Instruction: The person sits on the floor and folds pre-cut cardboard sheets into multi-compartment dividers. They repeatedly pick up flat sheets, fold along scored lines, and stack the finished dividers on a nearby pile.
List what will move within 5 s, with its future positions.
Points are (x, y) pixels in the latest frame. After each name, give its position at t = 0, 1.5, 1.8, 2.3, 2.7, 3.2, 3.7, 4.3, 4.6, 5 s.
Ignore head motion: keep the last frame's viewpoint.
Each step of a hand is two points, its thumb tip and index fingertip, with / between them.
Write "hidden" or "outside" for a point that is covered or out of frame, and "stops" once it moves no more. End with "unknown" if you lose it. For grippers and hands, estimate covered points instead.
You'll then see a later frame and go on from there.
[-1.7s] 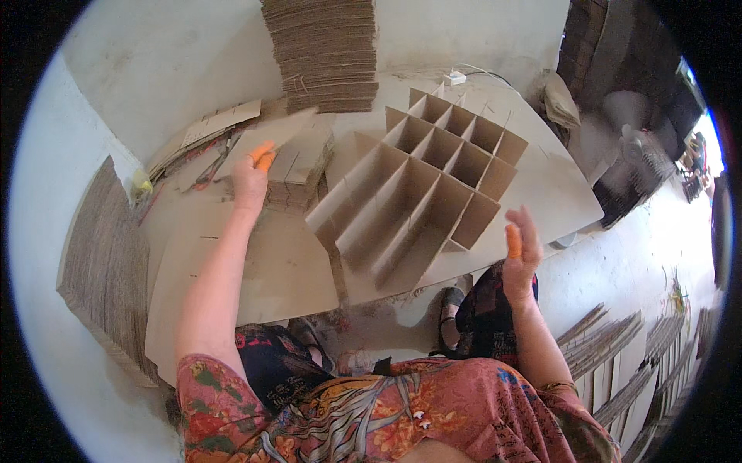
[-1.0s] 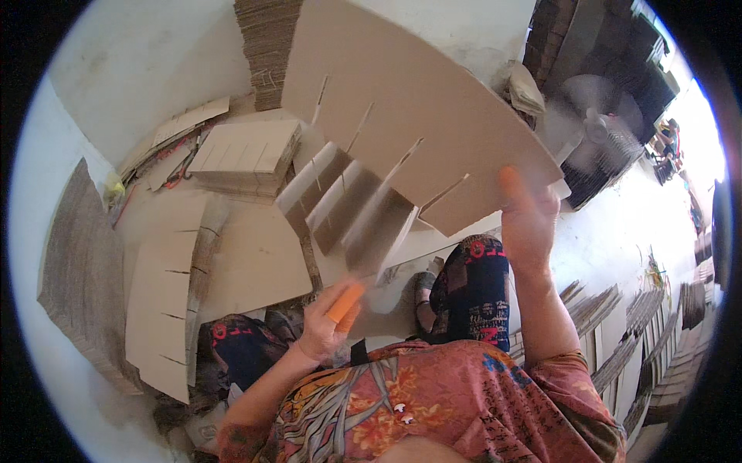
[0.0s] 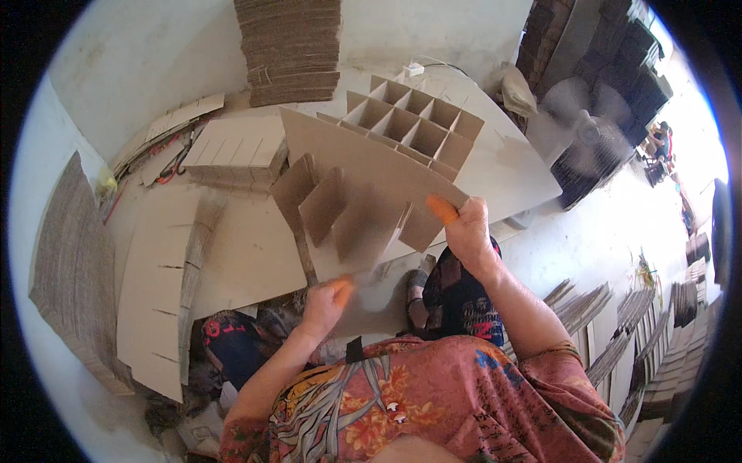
cardboard grid divider: (388, 168) (406, 189) (441, 220) (647, 265) (579, 348) (642, 347) stops
left hand: (350, 289)/(349, 283) (401, 271)/(400, 237) (387, 297)/(392, 284) (363, 300)/(366, 296) (355, 307)/(353, 304) (349, 309)/(346, 308) (352, 312)/(348, 307) (358, 311)/(354, 303) (356, 313)/(354, 304) (360, 307)/(358, 292)
right hand: (430, 199)/(427, 195) (395, 200)/(408, 179) (458, 237)/(453, 211) (624, 296)/(641, 278) (555, 346)/(564, 343) unknown

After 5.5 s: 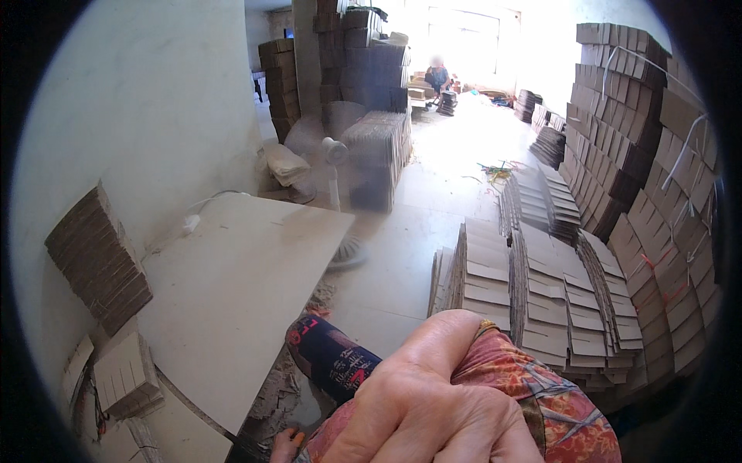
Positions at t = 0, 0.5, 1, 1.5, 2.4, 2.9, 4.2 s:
right hand: outside outside outside (288, 446)/(276, 456) (297, 422)/(297, 422) (302, 431)/(308, 425) (273, 417)/(279, 421)

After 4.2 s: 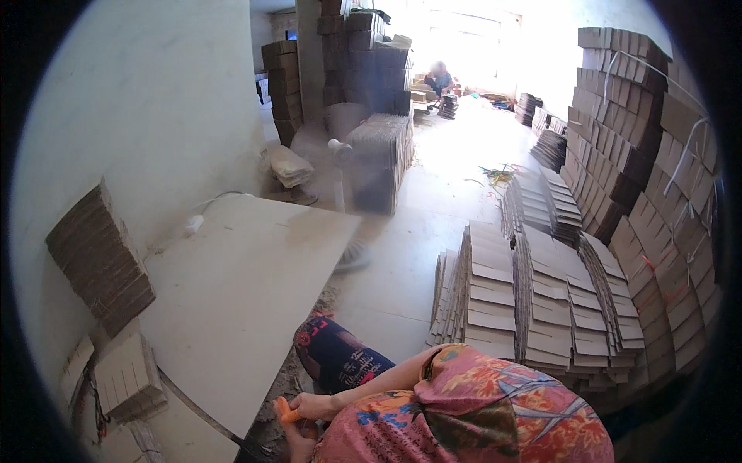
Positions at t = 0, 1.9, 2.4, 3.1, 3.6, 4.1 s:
left hand: (314, 424)/(279, 402) (308, 409)/(302, 398) (168, 401)/(140, 391) (165, 386)/(149, 375) (160, 356)/(149, 348) (156, 361)/(152, 354)
right hand: (280, 420)/(286, 424) (308, 406)/(302, 403) (295, 410)/(294, 411) (296, 412)/(299, 419) (293, 412)/(301, 421) (288, 404)/(289, 413)

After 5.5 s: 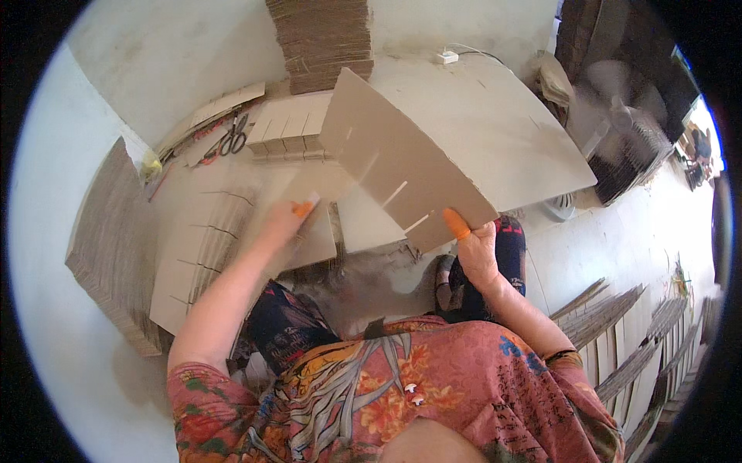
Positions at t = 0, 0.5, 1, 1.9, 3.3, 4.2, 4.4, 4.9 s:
short slotted cardboard sheet: (400, 164) (385, 133) (379, 196) (372, 160) (371, 193) (386, 177) (396, 181) (402, 170)
long slotted cardboard strip: (278, 249) (325, 280) (363, 269) (369, 280) (363, 306) (371, 288) (374, 289) (395, 246)
long slotted cardboard strip: hidden hidden hidden (312, 273) (337, 293) (348, 277) (355, 278) (367, 225)
long slotted cardboard strip: hidden hidden hidden hidden (199, 240) (306, 279) (330, 263) (345, 210)
left hand: (305, 209)/(297, 213) (377, 207)/(368, 209) (363, 209)/(349, 195) (332, 201)/(334, 205) (226, 205)/(218, 210) (355, 194)/(354, 192) (343, 191)/(346, 184) (219, 214)/(214, 209)
right hand: (447, 215)/(446, 200) (429, 182)/(427, 170) (432, 212)/(436, 192) (427, 187)/(423, 176) (422, 209)/(425, 200) (427, 197)/(427, 190) (432, 190)/(433, 184) (388, 153)/(385, 129)

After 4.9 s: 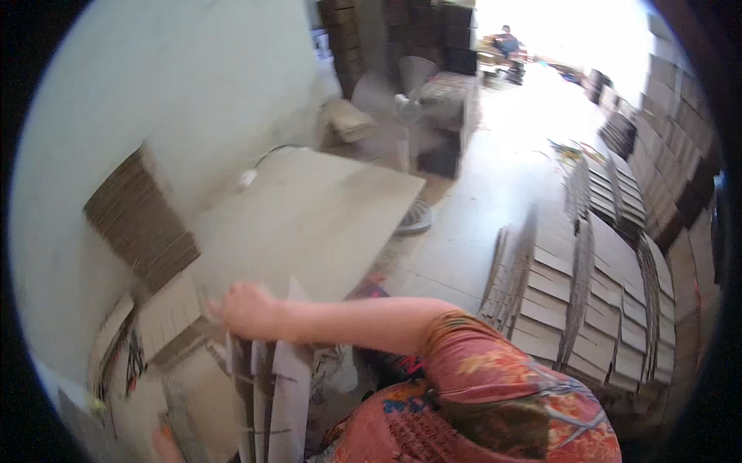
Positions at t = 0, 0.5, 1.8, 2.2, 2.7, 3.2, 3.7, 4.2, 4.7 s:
short slotted cardboard sheet: (255, 324) (267, 334) (260, 334) (247, 331) (247, 328) (275, 295) (277, 306) (257, 292) (270, 259)
long slotted cardboard strip: (293, 382) (301, 371) (285, 424) (275, 428) (274, 412) (276, 382) (282, 336) (287, 315) (290, 317)
long slotted cardboard strip: (262, 382) (265, 373) (277, 423) (272, 432) (269, 420) (269, 375) (275, 345) (264, 323) (270, 318)
long slotted cardboard strip: (239, 382) (240, 369) (267, 424) (255, 425) (259, 412) (257, 375) (263, 354) (244, 329) (252, 318)
long slotted cardboard strip: hidden hidden (190, 442) (222, 425) (237, 423) (231, 382) (235, 349) (222, 321) (232, 308)
left hand: (170, 425)/(164, 422) (171, 421)/(167, 420) (168, 389)/(172, 401) (198, 365)/(204, 368) (210, 358)/(217, 362) (190, 339)/(192, 342) (208, 278)/(189, 264) (197, 306)/(180, 284) (199, 349)/(186, 320)
right hand: (236, 320)/(222, 303) (241, 331)/(239, 322) (257, 329)/(255, 323) (244, 325)/(242, 319) (244, 320)/(243, 314) (253, 284)/(255, 280) (263, 287)/(262, 286) (248, 274)/(250, 272) (253, 246)/(244, 235)

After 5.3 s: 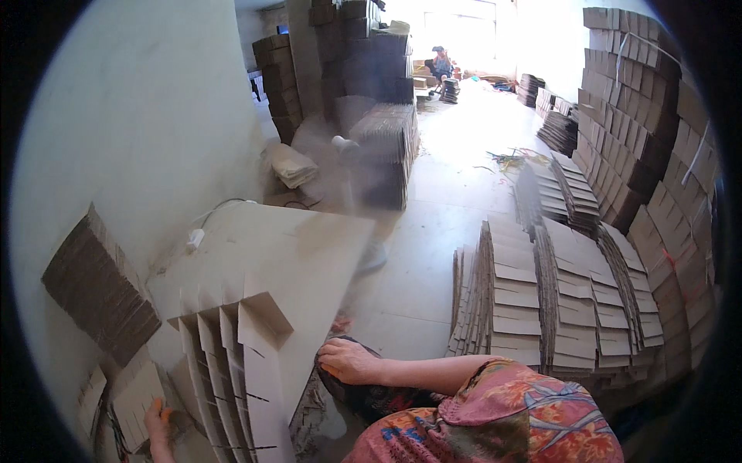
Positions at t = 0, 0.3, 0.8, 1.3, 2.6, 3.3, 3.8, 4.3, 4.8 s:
long slotted cardboard strip: (264, 388) (264, 388) (264, 388) (264, 388) (264, 388) (269, 444) (285, 449) (288, 441) (288, 441)
long slotted cardboard strip: (238, 388) (238, 388) (238, 388) (238, 388) (238, 388) hidden hidden (260, 432) (262, 451)
long slotted cardboard strip: (217, 388) (217, 388) (217, 388) (217, 388) (217, 388) (217, 388) (217, 388) (216, 410) (237, 454)
long slotted cardboard strip: (197, 388) (197, 388) (197, 388) (197, 388) (203, 453) (202, 457) (202, 457) (202, 457) (197, 459)
short slotted cardboard sheet: (138, 403) (128, 411) (201, 383) (192, 324) (194, 368) (206, 387) (218, 384) (222, 398) (220, 398)
left hand: (155, 402)/(159, 399) (145, 415)/(140, 405) (259, 437)/(252, 413) (260, 448)/(244, 424) outside (253, 434)/(241, 418) (280, 428)/(268, 413) (240, 422)/(232, 418) (217, 419)/(204, 418)
right hand: (324, 367)/(325, 364) (319, 373)/(320, 370) (255, 354)/(246, 353) (259, 301)/(251, 297) (251, 328)/(249, 327) (251, 358)/(250, 356) (279, 365)/(264, 348) (288, 367)/(245, 358) (287, 367)/(250, 356)

